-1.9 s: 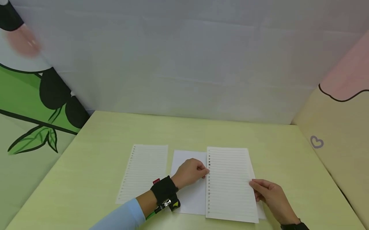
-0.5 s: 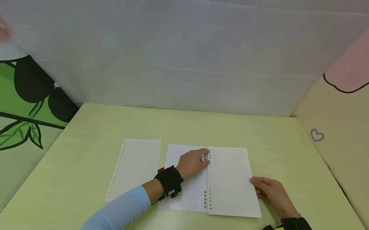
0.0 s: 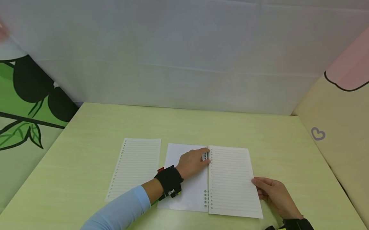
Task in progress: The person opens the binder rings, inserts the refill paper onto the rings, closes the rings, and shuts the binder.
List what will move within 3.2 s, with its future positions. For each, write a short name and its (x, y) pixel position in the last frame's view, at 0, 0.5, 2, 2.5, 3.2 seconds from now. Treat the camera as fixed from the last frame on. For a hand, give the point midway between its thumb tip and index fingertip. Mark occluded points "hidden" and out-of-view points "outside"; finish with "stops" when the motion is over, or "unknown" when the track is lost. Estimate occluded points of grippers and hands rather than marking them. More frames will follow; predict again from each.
left hand: (204, 156) (203, 155) (205, 183) (207, 194) (207, 194)
right hand: (244, 179) (243, 175) (245, 175) (234, 181) (207, 197)

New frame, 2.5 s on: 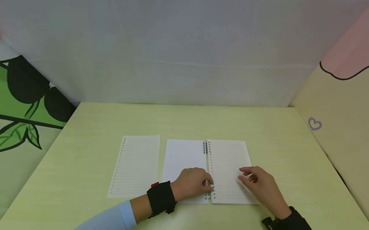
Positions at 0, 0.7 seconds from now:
right hand: (233, 174) (208, 190)

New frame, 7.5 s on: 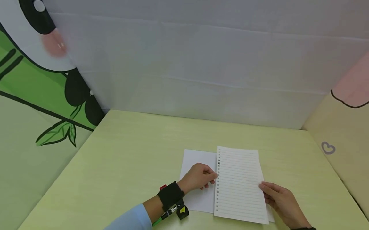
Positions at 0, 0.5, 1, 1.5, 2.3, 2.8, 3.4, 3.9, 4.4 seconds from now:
lined refill sheet: (240, 184) (244, 186) (245, 186) (244, 187) (245, 186) (244, 190) stops
left hand: (211, 178) (216, 179) (216, 180) (215, 180) (214, 176) (215, 164) stops

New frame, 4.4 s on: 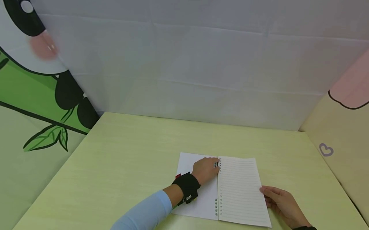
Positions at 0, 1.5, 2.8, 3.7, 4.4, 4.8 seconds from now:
lined refill sheet: (241, 190) (241, 190) (244, 182) (245, 178) stops
left hand: (213, 163) (214, 165) (215, 158) (217, 157) stops
right hand: (252, 188) (251, 185) (233, 162) (220, 156) (220, 159) (221, 159)

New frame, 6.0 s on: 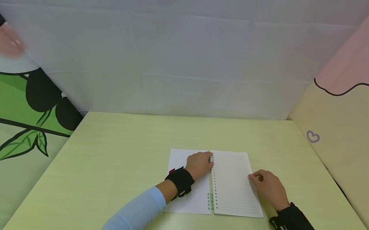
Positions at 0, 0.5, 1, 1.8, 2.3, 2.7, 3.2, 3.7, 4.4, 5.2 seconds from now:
left hand: (206, 161) (206, 160) (210, 183) (211, 194) (208, 195) (208, 195) (205, 189) (197, 168) (196, 151) (199, 151)
right hand: (245, 177) (231, 176) (217, 191) (213, 200) (213, 200) (212, 199) (212, 198) (218, 164) (210, 153) (208, 152)

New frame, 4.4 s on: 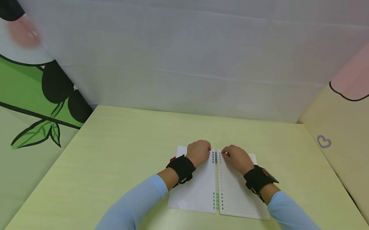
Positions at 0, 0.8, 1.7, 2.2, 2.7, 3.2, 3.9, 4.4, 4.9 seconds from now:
white ring binder: (217, 181) (217, 181) (217, 180) (217, 181) (217, 180) (217, 180) (219, 176) (220, 174) (222, 169)
left hand: (203, 151) (206, 151) (209, 151) (210, 150) (210, 150) (210, 150) (212, 158) (213, 155) (214, 149)

